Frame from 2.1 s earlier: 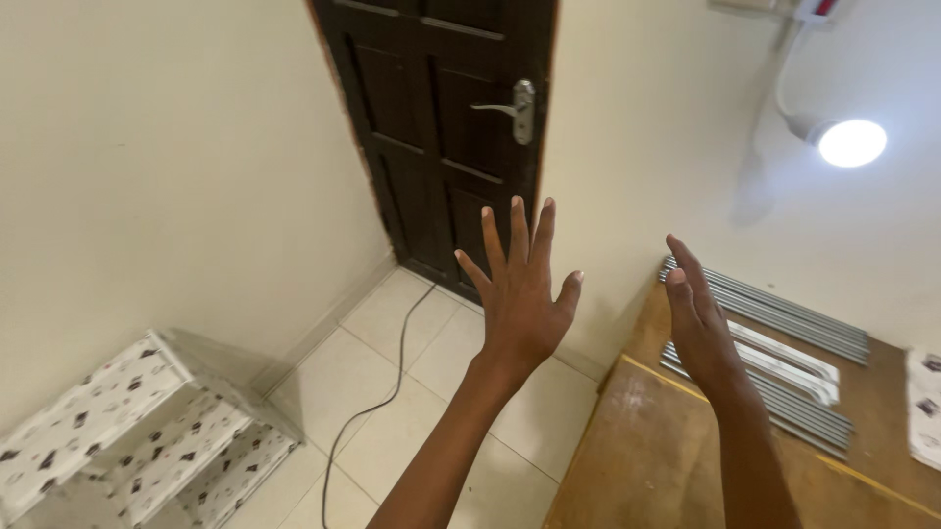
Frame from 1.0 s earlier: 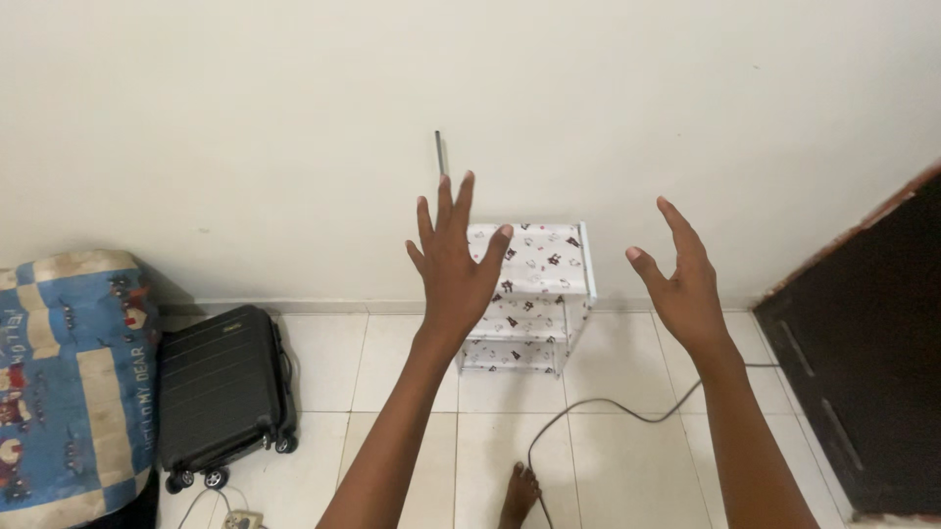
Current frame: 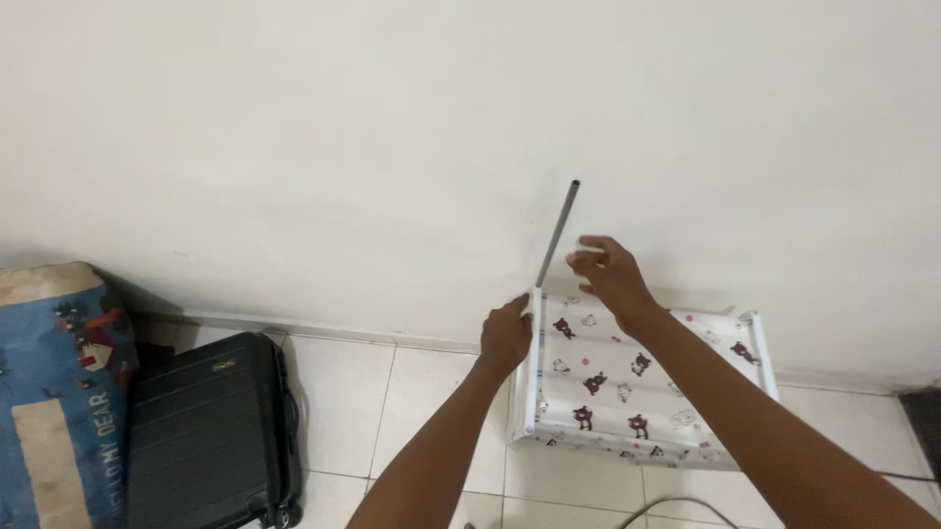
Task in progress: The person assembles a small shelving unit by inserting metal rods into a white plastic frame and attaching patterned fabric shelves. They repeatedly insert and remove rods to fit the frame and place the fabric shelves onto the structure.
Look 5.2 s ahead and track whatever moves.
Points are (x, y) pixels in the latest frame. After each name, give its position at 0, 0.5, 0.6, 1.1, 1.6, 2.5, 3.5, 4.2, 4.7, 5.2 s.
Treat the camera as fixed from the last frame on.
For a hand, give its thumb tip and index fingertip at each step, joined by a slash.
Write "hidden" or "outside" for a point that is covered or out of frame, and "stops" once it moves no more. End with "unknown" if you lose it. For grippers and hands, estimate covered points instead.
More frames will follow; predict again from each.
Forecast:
metal rod: (557, 234) (569, 228) (566, 227) (572, 233) (569, 227) (735, 265) hidden hidden hidden hidden
left hand: (532, 315)/(530, 294) (541, 318)/(537, 289) (542, 322)/(539, 294) (541, 325)/(538, 299) (543, 325)/(540, 299) (564, 242)/(581, 233) outside unknown
right hand: (570, 258)/(579, 242) (548, 212)/(556, 251) (546, 216)/(555, 246) (553, 219)/(562, 252) (540, 223)/(550, 248) (783, 214)/(736, 244) unknown

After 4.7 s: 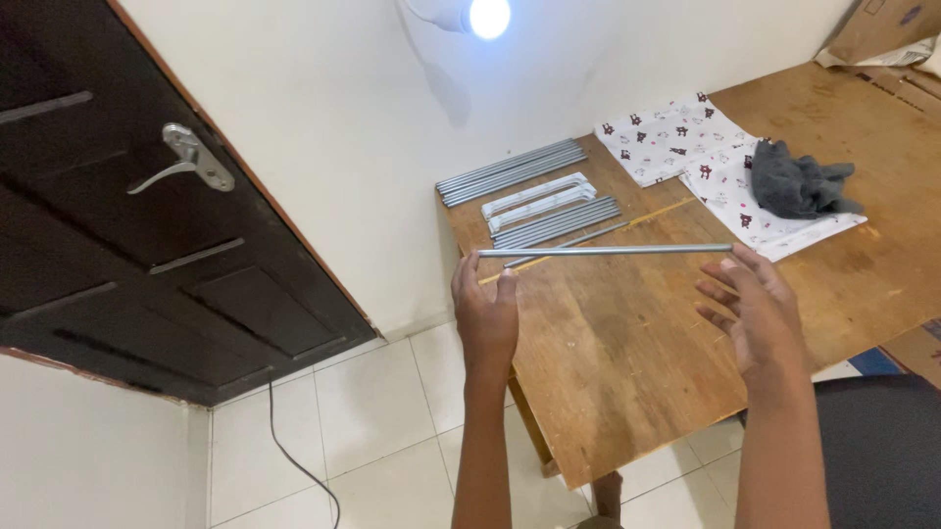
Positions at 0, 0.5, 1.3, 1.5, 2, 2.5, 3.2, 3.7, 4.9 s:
metal rod: (606, 250) (598, 240) (561, 255) (558, 256) (561, 254) (548, 240) (548, 240) hidden hidden
left hand: (505, 274)/(475, 257) (535, 272)/(509, 263) (504, 272)/(496, 271) (501, 272)/(494, 271) (504, 271)/(486, 270) (537, 177)/(491, 160) outside outside outside
right hand: (729, 266)/(731, 248) (679, 235)/(677, 223) (624, 235)/(616, 234) (621, 236)/(613, 236) (626, 237)/(619, 231) (605, 157)/(597, 140) (323, 391)/(292, 339) outside outside

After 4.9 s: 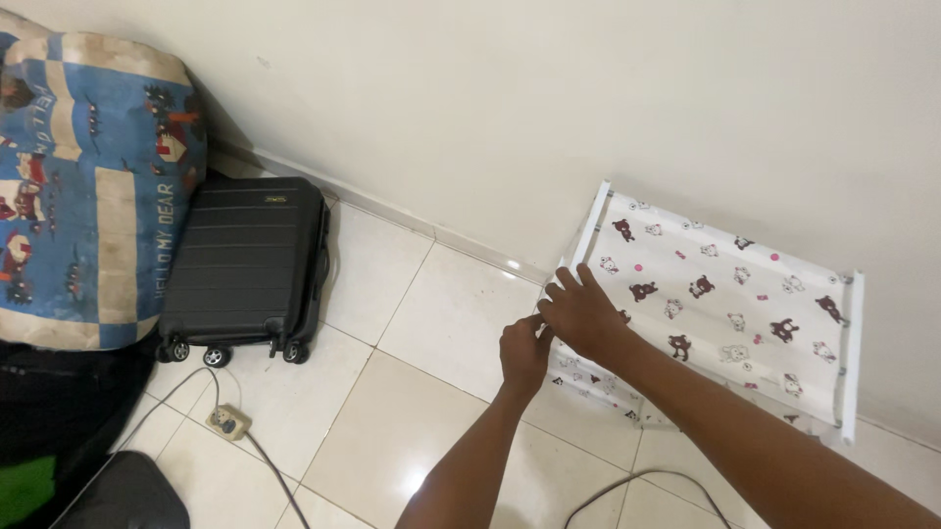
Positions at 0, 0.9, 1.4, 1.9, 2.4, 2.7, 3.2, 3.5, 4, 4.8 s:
bear-patterned fabric shelf: (713, 309) (700, 321) (732, 336) (711, 329) (715, 290) (735, 290) (708, 302) (662, 321) (641, 315) (689, 309)
white plastic side bar: (584, 242) (577, 268) (599, 288) (583, 292) (595, 250) (611, 248) (582, 290) (582, 290) (582, 290) (606, 285)
left hand: (555, 327)/(551, 322) (538, 346)/(546, 328) (589, 227)/(596, 204) (593, 216)/(600, 214) (595, 206)/(597, 205) (589, 202)/(595, 181) (755, 290)/(775, 266) (818, 425)/(843, 421) (796, 431)/(786, 425) (817, 391)/(809, 393)
right hand: (558, 319)/(555, 313) (548, 352)/(540, 334) (632, 222)/(643, 223) (593, 210)/(609, 234) (621, 160)/(634, 191) (637, 194)/(649, 195) (877, 393)/(874, 376) (784, 445)/(779, 433) (786, 434)/(788, 440) (810, 425)/(797, 406)

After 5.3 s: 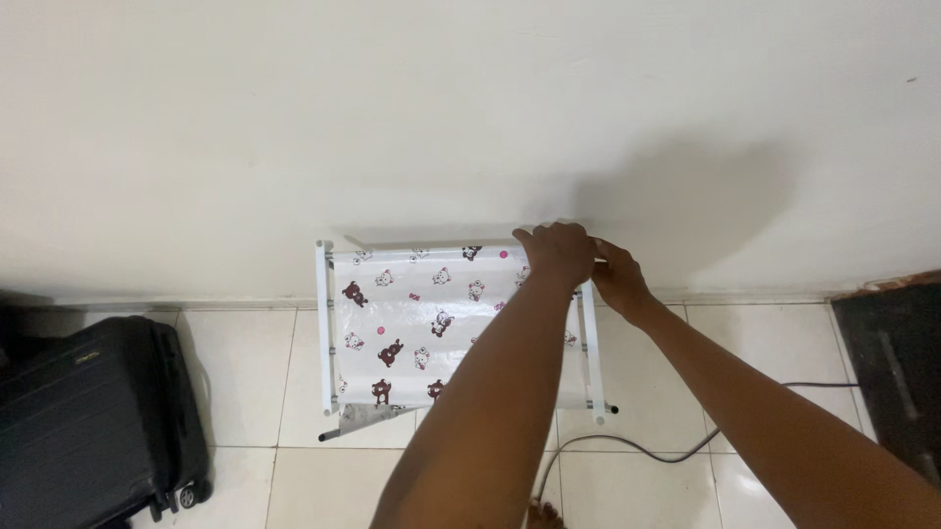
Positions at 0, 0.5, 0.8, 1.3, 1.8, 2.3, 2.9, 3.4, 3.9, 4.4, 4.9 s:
bear-patterned fabric shelf: (459, 326) (442, 317) (437, 321) (433, 320) (421, 313) (445, 357) (444, 335) (420, 332) (471, 297) (470, 297) (490, 370)
white plastic side bar: (324, 326) (317, 298) (304, 300) (294, 293) (274, 282) (301, 362) (320, 314) (272, 310) (317, 275) (258, 298) (209, 337)
left hand: (593, 245)/(571, 254) (591, 256)/(574, 267) (589, 263)/(571, 266) (587, 263)/(574, 265) (583, 266)/(569, 267) (583, 253)/(568, 262) (572, 267)/(563, 271) (577, 268)/(563, 267) (619, 215)/(614, 217) (585, 159)/(544, 119) (245, 354)/(285, 322)
right hand: (590, 263)/(578, 237) (593, 250)/(586, 254) (593, 256)/(591, 262) (590, 262)/(585, 261) (584, 264)/(579, 259) (571, 256)/(576, 264) (585, 249)/(583, 270) (569, 266)/(568, 273) (602, 242)/(585, 249) (626, 283)/(631, 250) (735, 403)/(722, 358)

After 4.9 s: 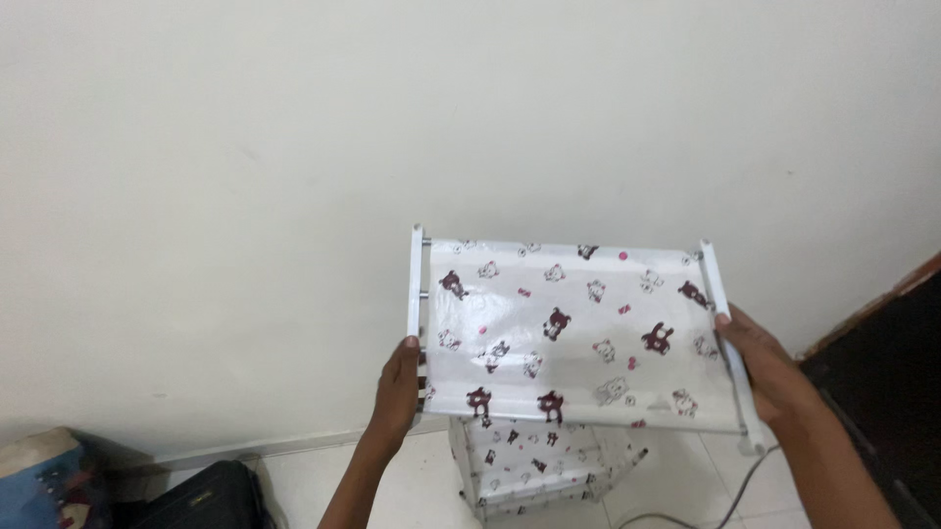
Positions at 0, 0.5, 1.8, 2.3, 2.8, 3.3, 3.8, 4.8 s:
bear-patterned fabric shelf: (573, 331) (744, 359) outside outside outside outside outside outside
white plastic side bar: (415, 316) (559, 294) outside outside outside outside outside outside
left hand: (415, 341)/(419, 333) (559, 305)/(562, 300) outside outside outside outside outside outside
right hand: (718, 318)/(703, 308) outside unknown

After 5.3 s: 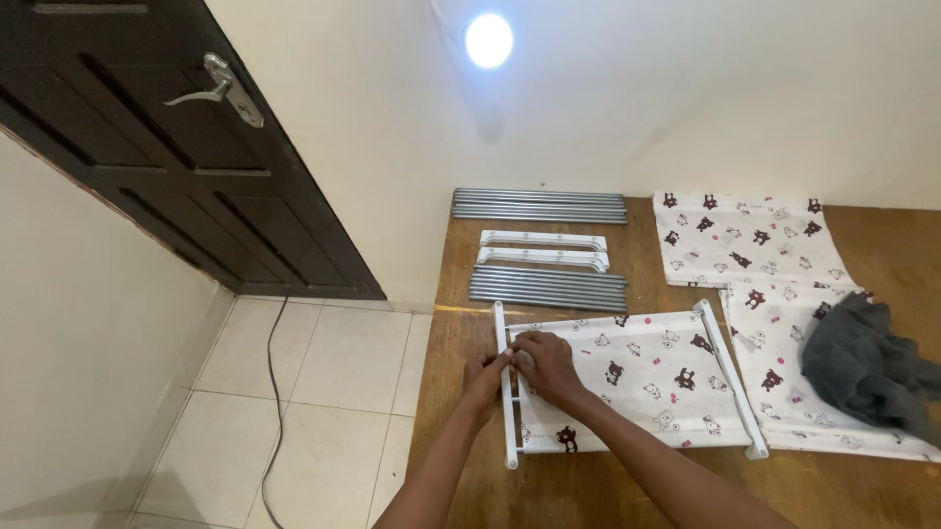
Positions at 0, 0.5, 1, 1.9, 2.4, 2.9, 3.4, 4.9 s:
bear-patterned fabric shelf: (625, 382) (619, 369) (619, 364) (610, 361) (607, 360) (615, 376) (612, 374) (613, 389)
white plastic side bar: (506, 385) (495, 372) (500, 370) (494, 364) (492, 359) (496, 344) (495, 336) (581, 327)
left hand: (510, 352)/(511, 356) (520, 349)/(512, 336) (504, 378)/(494, 334) (513, 378)/(511, 375) (511, 376)/(503, 365) (501, 383)/(495, 372) (495, 394)/(492, 385) (511, 341)/(499, 337)
right hand: (512, 358)/(514, 349) (520, 347)/(519, 340) (508, 356)/(502, 346) (513, 380)/(509, 372) (514, 378)/(509, 370) (513, 375)/(508, 368) (507, 419)/(501, 391) (663, 326)/(663, 317)

